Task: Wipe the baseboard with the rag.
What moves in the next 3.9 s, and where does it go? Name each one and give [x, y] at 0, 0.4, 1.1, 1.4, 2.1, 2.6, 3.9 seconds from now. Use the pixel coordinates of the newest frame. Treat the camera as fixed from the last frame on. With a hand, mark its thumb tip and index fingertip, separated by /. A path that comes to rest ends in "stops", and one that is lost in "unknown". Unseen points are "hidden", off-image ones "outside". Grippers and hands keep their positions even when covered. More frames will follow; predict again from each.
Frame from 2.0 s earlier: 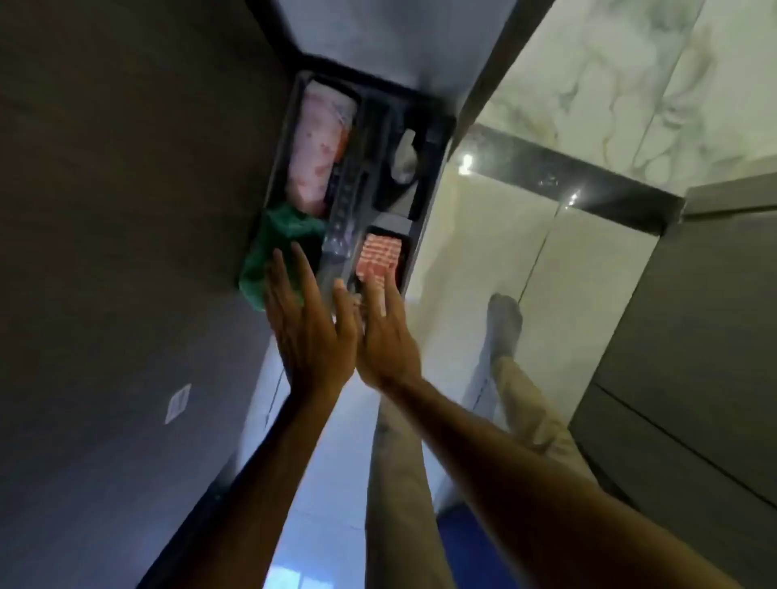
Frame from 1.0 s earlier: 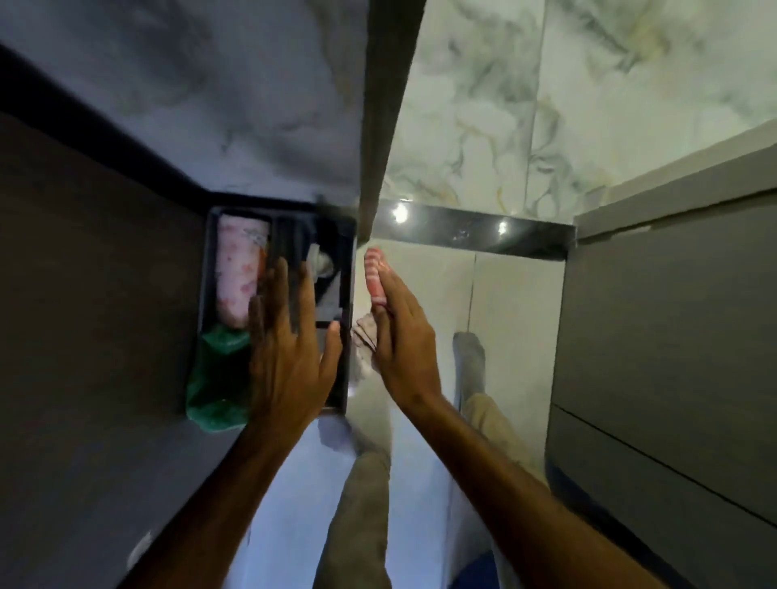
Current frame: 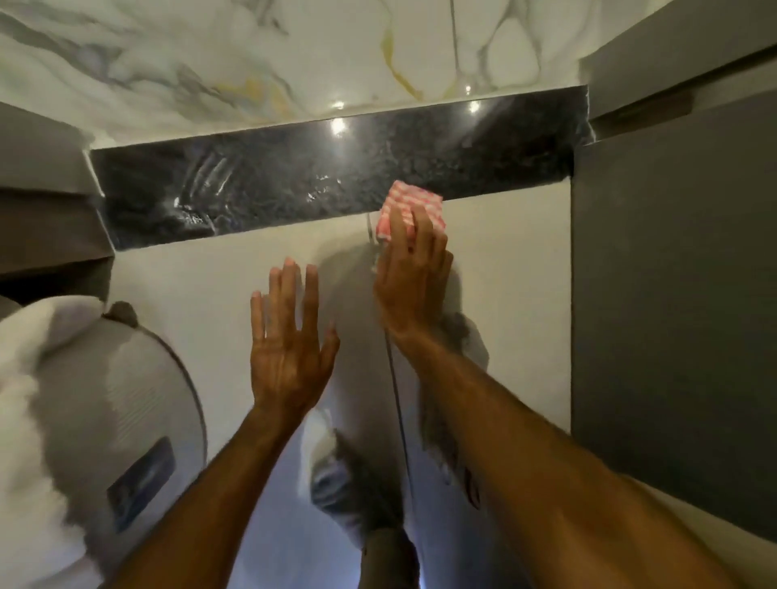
red and white checkered rag: [410, 219] [411, 157] [294, 151] [330, 177] [164, 209] [140, 218] [244, 155]
left hand: [333, 322]/[304, 268] [327, 314]/[303, 269] [250, 305]/[216, 268] [244, 304]/[213, 268] [216, 304]/[168, 281] [208, 308]/[166, 287] [210, 315]/[168, 285]
right hand: [381, 245]/[404, 208] [376, 183]/[402, 157] [264, 189]/[277, 137] [301, 212]/[326, 171] [185, 250]/[144, 208] [160, 267]/[113, 226] [231, 203]/[214, 148]

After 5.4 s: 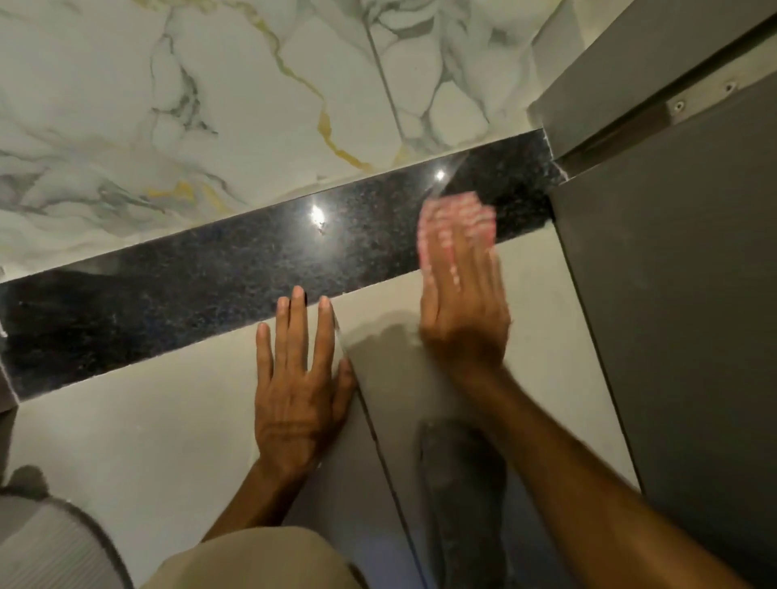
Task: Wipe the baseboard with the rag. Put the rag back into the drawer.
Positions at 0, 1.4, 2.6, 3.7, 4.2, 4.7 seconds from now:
red and white checkered rag: [456, 237] [243, 279] [132, 296] [39, 358] hidden hidden
left hand: [343, 354]/[317, 297] [263, 390]/[223, 350] [154, 446]/[92, 429] [146, 442]/[76, 446] unknown
right hand: [437, 269]/[447, 218] [251, 324]/[230, 274] [137, 344]/[112, 282] [78, 412]/[18, 374] unknown

